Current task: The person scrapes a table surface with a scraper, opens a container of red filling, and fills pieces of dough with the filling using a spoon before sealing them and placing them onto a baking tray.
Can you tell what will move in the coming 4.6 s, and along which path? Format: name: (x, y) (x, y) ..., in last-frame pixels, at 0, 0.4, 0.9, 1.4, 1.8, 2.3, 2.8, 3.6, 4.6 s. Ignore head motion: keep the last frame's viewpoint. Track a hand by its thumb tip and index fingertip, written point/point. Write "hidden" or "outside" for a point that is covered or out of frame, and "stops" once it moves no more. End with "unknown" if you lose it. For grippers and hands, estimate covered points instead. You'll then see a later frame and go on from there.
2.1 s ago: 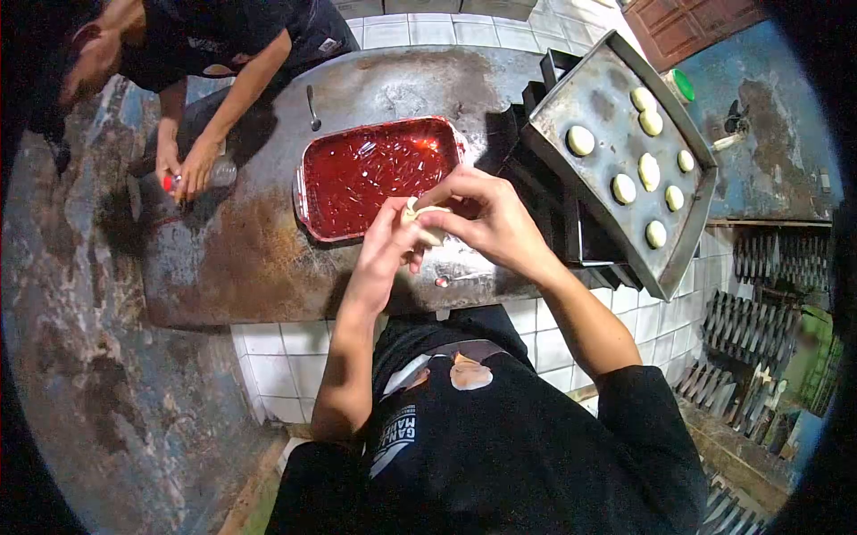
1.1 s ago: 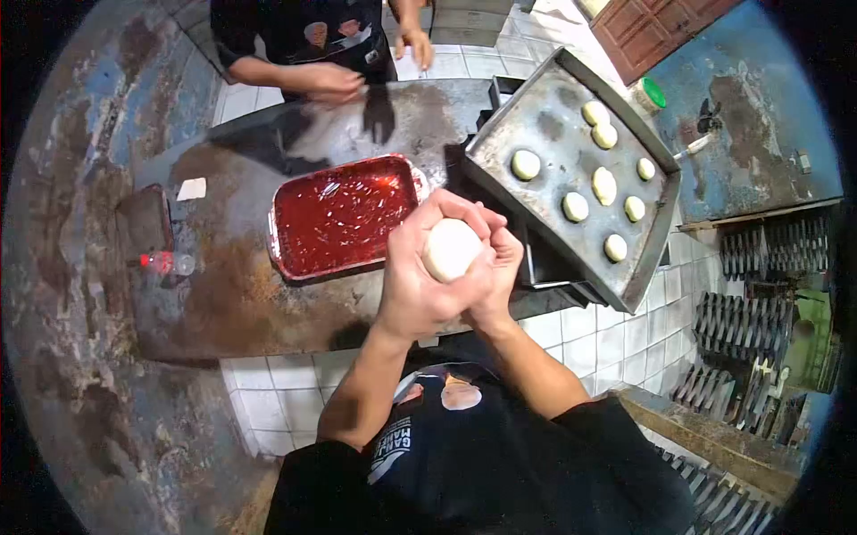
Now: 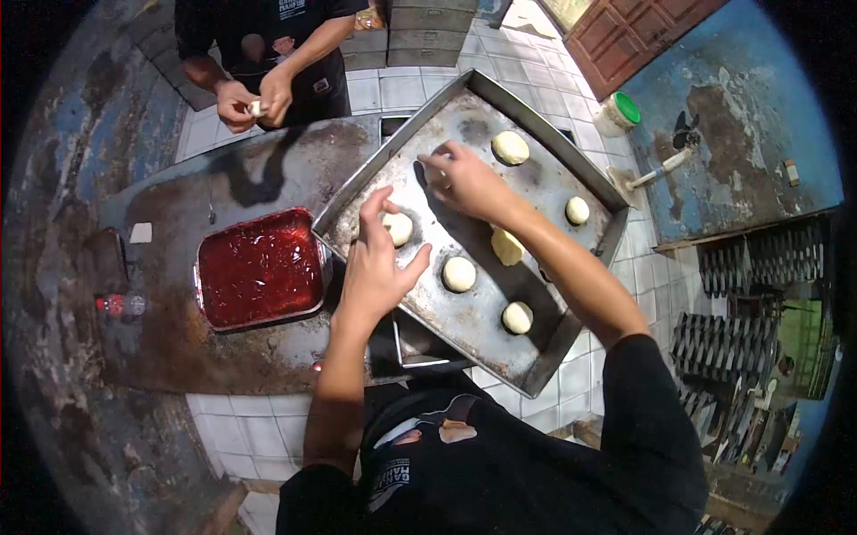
pale dough ball: (506, 246) (506, 246) (502, 247) (288, 292) (208, 341) (240, 390) (201, 372) (195, 357) (270, 343)
small metal spoon: (319, 366) (319, 366) (319, 366) (319, 366) (322, 366) (325, 366) (328, 366) (274, 311) hidden
left hand: (427, 244)/(385, 184) (410, 236)/(383, 195) (427, 248)/(422, 216) (231, 288)/(262, 297) (155, 311)/(170, 317) (240, 402)/(244, 377) (205, 380)/(189, 356) (192, 357)/(188, 347) (286, 348)/(289, 326)
right hand: (433, 185)/(431, 157) (465, 179)/(453, 153) (520, 249)/(508, 238) (261, 296)/(272, 288) (182, 303)/(193, 323) (188, 368)/(203, 312) (339, 360)/(335, 353) (285, 302)/(278, 300) (269, 391)/(272, 323)

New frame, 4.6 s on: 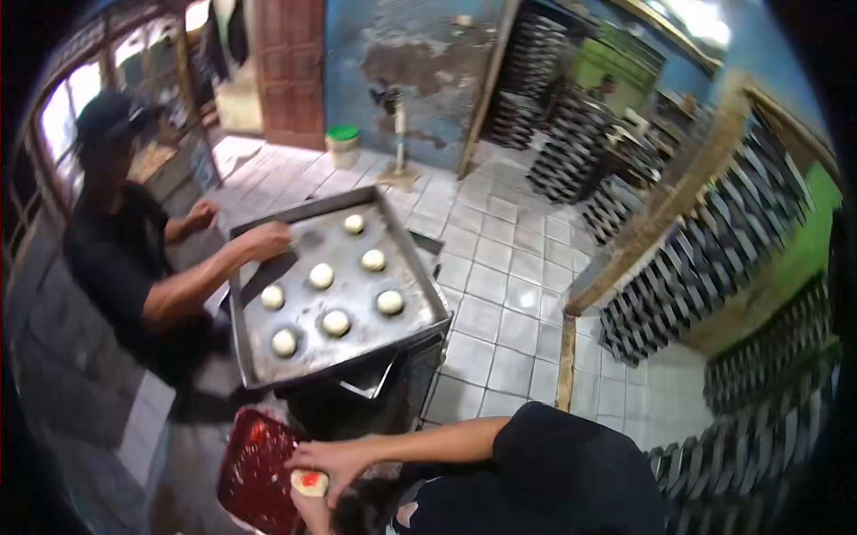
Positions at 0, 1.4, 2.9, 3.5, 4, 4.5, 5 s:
pale dough ball: (309, 481) (360, 361) (318, 249) (300, 229) stops
pale dough ball: hidden hidden hidden hidden hidden (403, 382) (265, 425)
metal baking tray: (335, 288) (335, 288) (335, 288) (325, 295) (318, 258) (318, 279) (316, 292)
left hand: (322, 476)/(307, 463) (349, 351)/(332, 342) (335, 272)/(287, 249) (353, 358)/(343, 355) (330, 273)/(316, 271) (342, 320)/(327, 321) (226, 427)/(255, 421)
right hand: (339, 501)/(289, 460) (378, 361)/(329, 344) (324, 246)/(310, 234) (308, 179)/(293, 190) (389, 308)/(372, 296) (401, 373)/(386, 379) (281, 435)/(268, 422)

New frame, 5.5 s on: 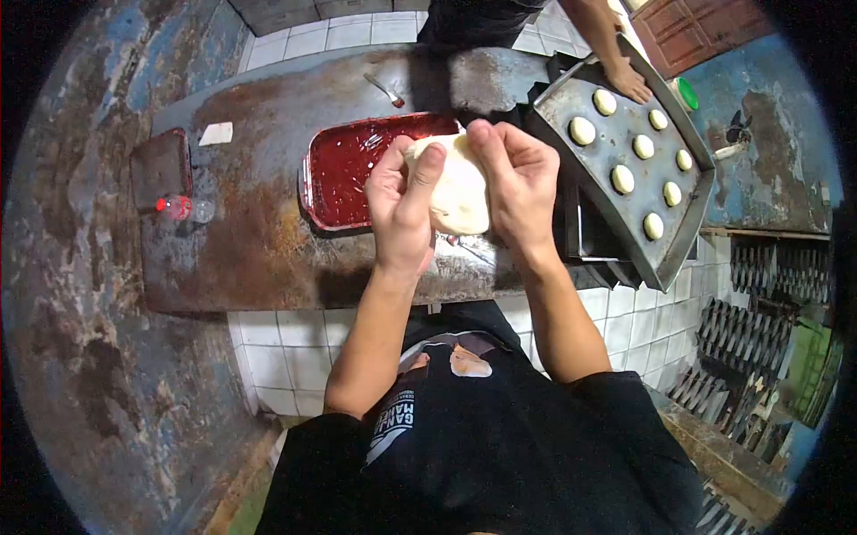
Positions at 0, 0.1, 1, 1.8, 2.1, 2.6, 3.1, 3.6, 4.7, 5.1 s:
pale dough ball: (455, 185) (444, 192) (326, 275) (359, 235) (362, 223) (407, 232) (407, 241) (404, 233) (633, 238) (617, 227)
small metal spoon: (462, 246) (462, 246) (404, 205) (378, 219) (432, 240) (446, 280) stops
left hand: (424, 140)/(440, 143) (397, 163)/(414, 157) (336, 269)/(319, 254) (375, 229)/(361, 215) (380, 220)/(368, 209) (424, 247)/(422, 221) (407, 232)/(422, 212) (401, 219)/(408, 204) (688, 239)/(682, 201) (630, 242)/(619, 198)
right hand: (471, 125)/(463, 151) (440, 131)/(422, 160) (420, 212)/(405, 199) (402, 217)/(388, 210) (446, 248)/(441, 234) (415, 246)/(412, 208) (405, 274)/(392, 207) (406, 268)/(392, 185) (659, 260)/(651, 243) (644, 233)/(640, 209)

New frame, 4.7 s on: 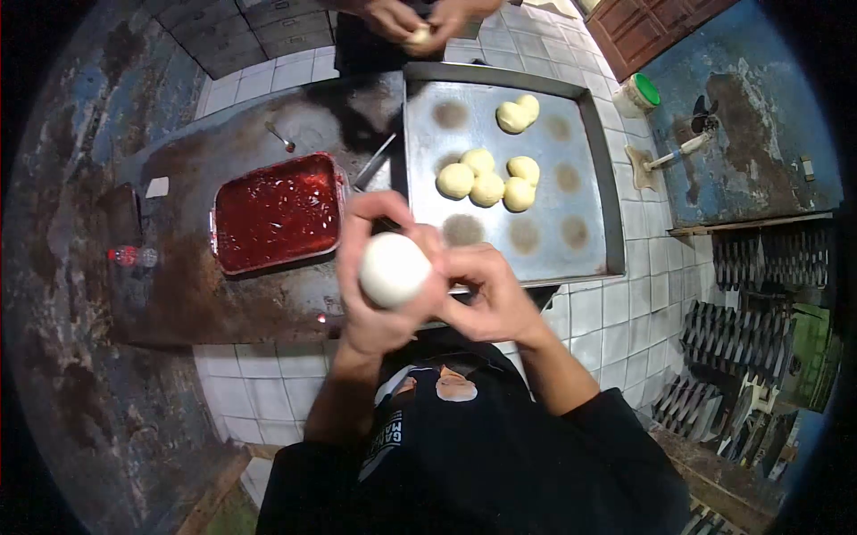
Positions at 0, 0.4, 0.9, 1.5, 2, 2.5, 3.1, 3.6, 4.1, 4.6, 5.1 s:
pale dough ball: (394, 270) (471, 249) (451, 239) stops
pale dough ball: (524, 170) (524, 170) (524, 170) (554, 204) (416, 204) (235, 250) (226, 304) (208, 310) (221, 290) (235, 276) (235, 287)
small metal spoon: (331, 318) (331, 318) (331, 318) (331, 318) (331, 318) (331, 318) (333, 308) (269, 247) (236, 264) (318, 283) (251, 308)
left hand: (441, 265)/(402, 210) (479, 267)/(451, 216) (481, 231)/(467, 205) (534, 218)/(530, 211) (369, 151)/(398, 184) (176, 223)/(192, 239) (227, 309)/(227, 298) (210, 307)/(202, 297) (221, 288)/(213, 279) (237, 272)/(232, 269) (234, 303)/(238, 271)
right hand: (422, 298)/(413, 275) (475, 255)/(468, 225) (483, 225)/(460, 194) (570, 210)/(559, 196) (394, 214)/(402, 196) (191, 214)/(201, 229) (336, 313)/(331, 303) (276, 250)/(269, 244) (242, 258)/(236, 256) (325, 293)/(323, 285) (219, 291)/(221, 272)

